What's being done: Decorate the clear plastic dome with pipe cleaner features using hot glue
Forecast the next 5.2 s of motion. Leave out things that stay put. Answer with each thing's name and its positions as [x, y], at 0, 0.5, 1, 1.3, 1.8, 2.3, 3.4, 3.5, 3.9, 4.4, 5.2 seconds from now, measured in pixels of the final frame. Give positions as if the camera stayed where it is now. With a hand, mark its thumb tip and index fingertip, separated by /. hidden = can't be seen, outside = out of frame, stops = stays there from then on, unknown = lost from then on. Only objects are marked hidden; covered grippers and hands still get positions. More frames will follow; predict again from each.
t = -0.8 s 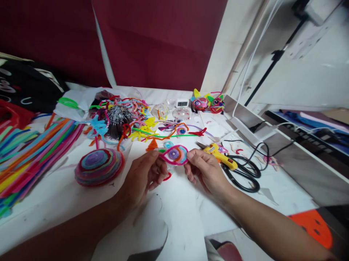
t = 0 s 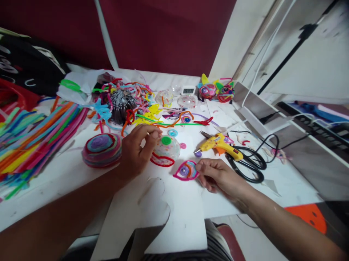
clear plastic dome with green nose and red mouth: [166, 151] [169, 153] [167, 151] [167, 150] [167, 151] [170, 145] [170, 144] [170, 143] [171, 144] [170, 147] [169, 146]
pink-rimmed pipe cleaner eye: [187, 171] [184, 176] [183, 176] [182, 176] [182, 176] [183, 177] [187, 176] [187, 177] [189, 154] [184, 146] [181, 141]
left hand: [157, 134]/[161, 135] [165, 139]/[169, 136] [173, 158]/[171, 129] [170, 164]/[172, 129] [170, 164]/[172, 128] [172, 158]/[171, 121] [179, 158]/[167, 119] [179, 157]/[167, 119] [178, 159]/[169, 122] [176, 159]/[171, 124] [177, 153]/[168, 123]
right hand: [194, 168]/[199, 177] [199, 175]/[204, 185] [191, 182]/[191, 175] [182, 187]/[182, 172] [181, 186]/[177, 171] [181, 186]/[178, 169] [186, 184]/[183, 170] [186, 184]/[187, 169] [189, 162]/[193, 146] [181, 154]/[187, 137] [178, 143]/[188, 136]

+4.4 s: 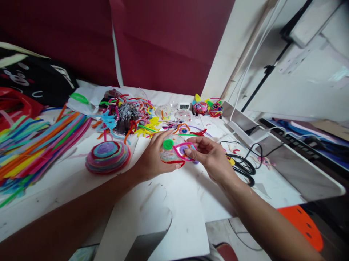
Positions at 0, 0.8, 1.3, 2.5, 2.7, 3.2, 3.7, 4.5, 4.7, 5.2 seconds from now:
pink-rimmed pipe cleaner eye: [185, 151] [182, 147] [181, 149] [174, 145] [173, 148] [174, 149] [176, 147] [178, 146] stops
left hand: [178, 164]/[173, 132] [179, 157]/[170, 132] [173, 144]/[168, 136] [169, 141]/[166, 132] [166, 143]/[165, 131] [170, 144]/[168, 133] [170, 143]/[166, 132] stops
right hand: [184, 155]/[188, 142] [181, 147]/[188, 142] [177, 150]/[184, 143] [187, 148]/[189, 138] [187, 153]/[191, 139] [188, 155]/[193, 140] [186, 153]/[191, 140] stops

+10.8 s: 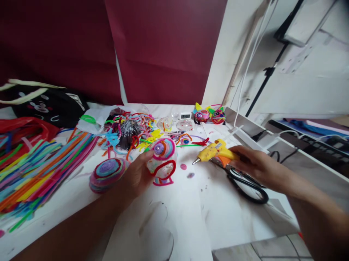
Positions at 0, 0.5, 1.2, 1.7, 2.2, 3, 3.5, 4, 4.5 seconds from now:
yellow hot glue gun: [216, 151] [226, 141] [217, 147] [213, 149] [214, 152] [214, 156] [216, 152] [215, 155] [214, 159]
left hand: [157, 150]/[159, 148] [152, 149]/[157, 150] [155, 150]/[161, 149] [156, 150]/[162, 147] [156, 150]/[160, 150] [157, 152]/[159, 152] [157, 151]/[157, 156] [157, 151]/[158, 154] [158, 152]/[161, 151]
right hand: [229, 161]/[228, 160] [220, 159]/[220, 153] [209, 165]/[207, 164] [206, 165]/[207, 168] [207, 169]/[205, 167] [209, 173]/[206, 171] [209, 168]/[206, 169] [209, 173]/[207, 173] [209, 177]/[206, 176]

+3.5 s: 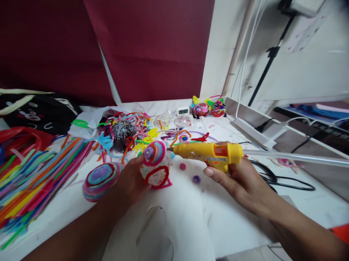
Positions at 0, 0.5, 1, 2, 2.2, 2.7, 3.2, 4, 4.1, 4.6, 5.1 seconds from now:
yellow hot glue gun: [212, 154] [211, 158] [211, 163] [212, 165] [213, 162] [213, 165] [209, 171] [211, 167] [210, 166] [210, 172] [210, 172]
left hand: [149, 154]/[149, 159] [149, 154]/[149, 158] [150, 154]/[153, 153] [151, 155]/[153, 154] [151, 156]/[154, 154] [151, 155]/[152, 154] [152, 155]/[157, 149] [152, 155]/[154, 153] [152, 155]/[153, 153] [154, 155]/[156, 155] [153, 155]/[156, 153]
right hand: [207, 170]/[203, 171] [206, 176]/[205, 175] [207, 181]/[204, 179] [210, 180]/[205, 175] [209, 178]/[207, 173] [210, 180]/[206, 175] [208, 186]/[203, 175] [209, 181]/[203, 174] [209, 180]/[204, 173] [208, 185]/[203, 176] [210, 182]/[205, 175]

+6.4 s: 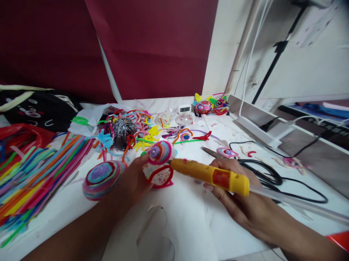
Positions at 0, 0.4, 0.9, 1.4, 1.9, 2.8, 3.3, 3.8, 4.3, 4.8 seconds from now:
clear plastic dome with green nose and red mouth: [159, 165] [159, 165] [157, 165] [154, 158] [158, 164] [160, 168] [161, 168] [161, 165] [162, 163] [169, 164]
pink-rimmed pipe cleaner eye: [160, 152] [159, 153] [157, 152] [154, 146] [160, 151] [164, 159] [166, 162] [168, 169] [166, 173] [176, 176]
yellow hot glue gun: [213, 175] [216, 169] [225, 147] [215, 161] [211, 168] [191, 180] [191, 180] hidden hidden hidden
left hand: [154, 155]/[159, 154] [154, 155]/[160, 153] [152, 154]/[159, 151] [147, 149]/[152, 144] [153, 153]/[157, 152] [157, 158]/[167, 151] [157, 163]/[165, 147] [158, 169]/[159, 141] [158, 174]/[156, 138] [168, 181]/[161, 142]
right hand: [214, 187]/[208, 175] [216, 181]/[209, 174] [214, 166]/[220, 169] [218, 174]/[215, 161] [205, 161]/[208, 154] [168, 159]/[176, 166] [173, 162]/[180, 167] [175, 168]/[181, 169] [175, 170]/[182, 171] [184, 174]/[188, 172]

